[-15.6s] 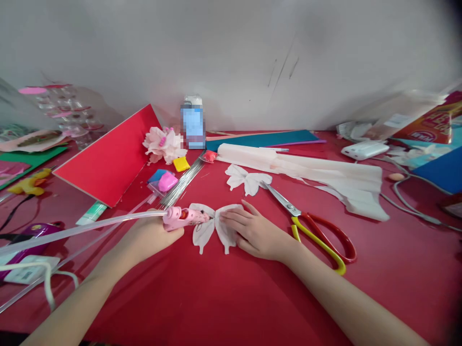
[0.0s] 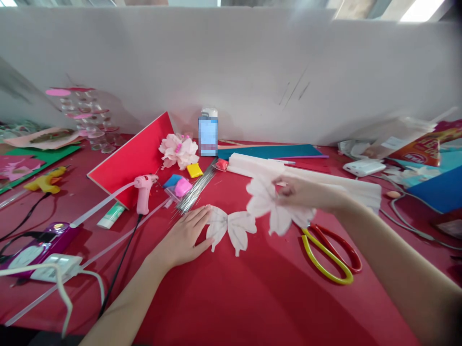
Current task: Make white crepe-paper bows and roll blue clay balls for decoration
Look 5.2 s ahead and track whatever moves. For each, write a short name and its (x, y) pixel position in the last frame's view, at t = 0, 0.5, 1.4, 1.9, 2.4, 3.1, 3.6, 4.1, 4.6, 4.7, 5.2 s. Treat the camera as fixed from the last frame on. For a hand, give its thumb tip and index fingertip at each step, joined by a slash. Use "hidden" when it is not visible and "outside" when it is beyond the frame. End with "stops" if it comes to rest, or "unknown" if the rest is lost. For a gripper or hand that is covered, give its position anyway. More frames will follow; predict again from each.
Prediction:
smaller white crepe-paper butterfly bow: (229, 227) (227, 226) (229, 202) (229, 192) (234, 197) stops
larger white crepe-paper butterfly bow: hidden (282, 235) (282, 235) (282, 235) (276, 233) (283, 246) (321, 278) (331, 202) (285, 234) stops
left hand: (212, 238)/(214, 211) (215, 236)/(217, 210) (218, 208)/(219, 191) (220, 197)/(221, 181) (237, 209)/(237, 201) (254, 221)/(248, 220) (272, 249)/(262, 256) (283, 279)/(277, 278) (246, 207)/(238, 191) (247, 210)/(243, 205) (250, 218)/(245, 206)

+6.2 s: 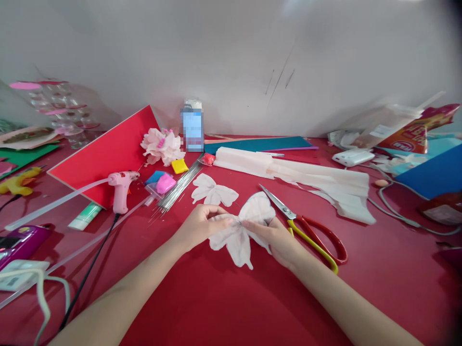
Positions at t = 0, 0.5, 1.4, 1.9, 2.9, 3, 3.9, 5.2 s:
larger white crepe-paper butterfly bow: (242, 228) (242, 225) (243, 224) (257, 243) (243, 222) (243, 223) (243, 222) (245, 217)
left hand: (235, 219)/(234, 222) (234, 221)/(231, 220) (234, 217)/(234, 212) (227, 237)/(228, 241) (234, 220)/(230, 218) (235, 221)/(231, 218) (232, 217)/(233, 213) (238, 216)/(234, 209)
right hand: (242, 221)/(240, 220) (239, 221)/(239, 222) (240, 221)/(241, 222) (264, 236)/(255, 239) (239, 220)/(243, 227) (239, 220)/(241, 225) (237, 220)/(239, 222) (243, 214)/(246, 221)

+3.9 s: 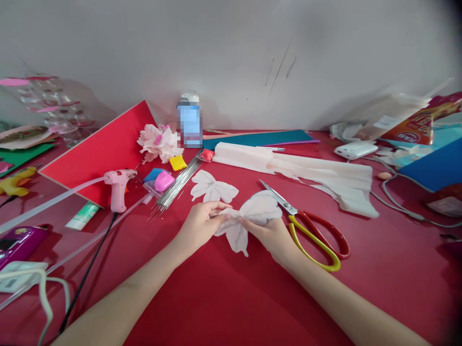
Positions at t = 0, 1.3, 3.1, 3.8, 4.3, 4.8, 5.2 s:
right hand: (238, 217)/(239, 219) (243, 211)/(246, 218) (248, 210)/(248, 213) (246, 212)/(245, 216) (245, 214)/(243, 217) stops

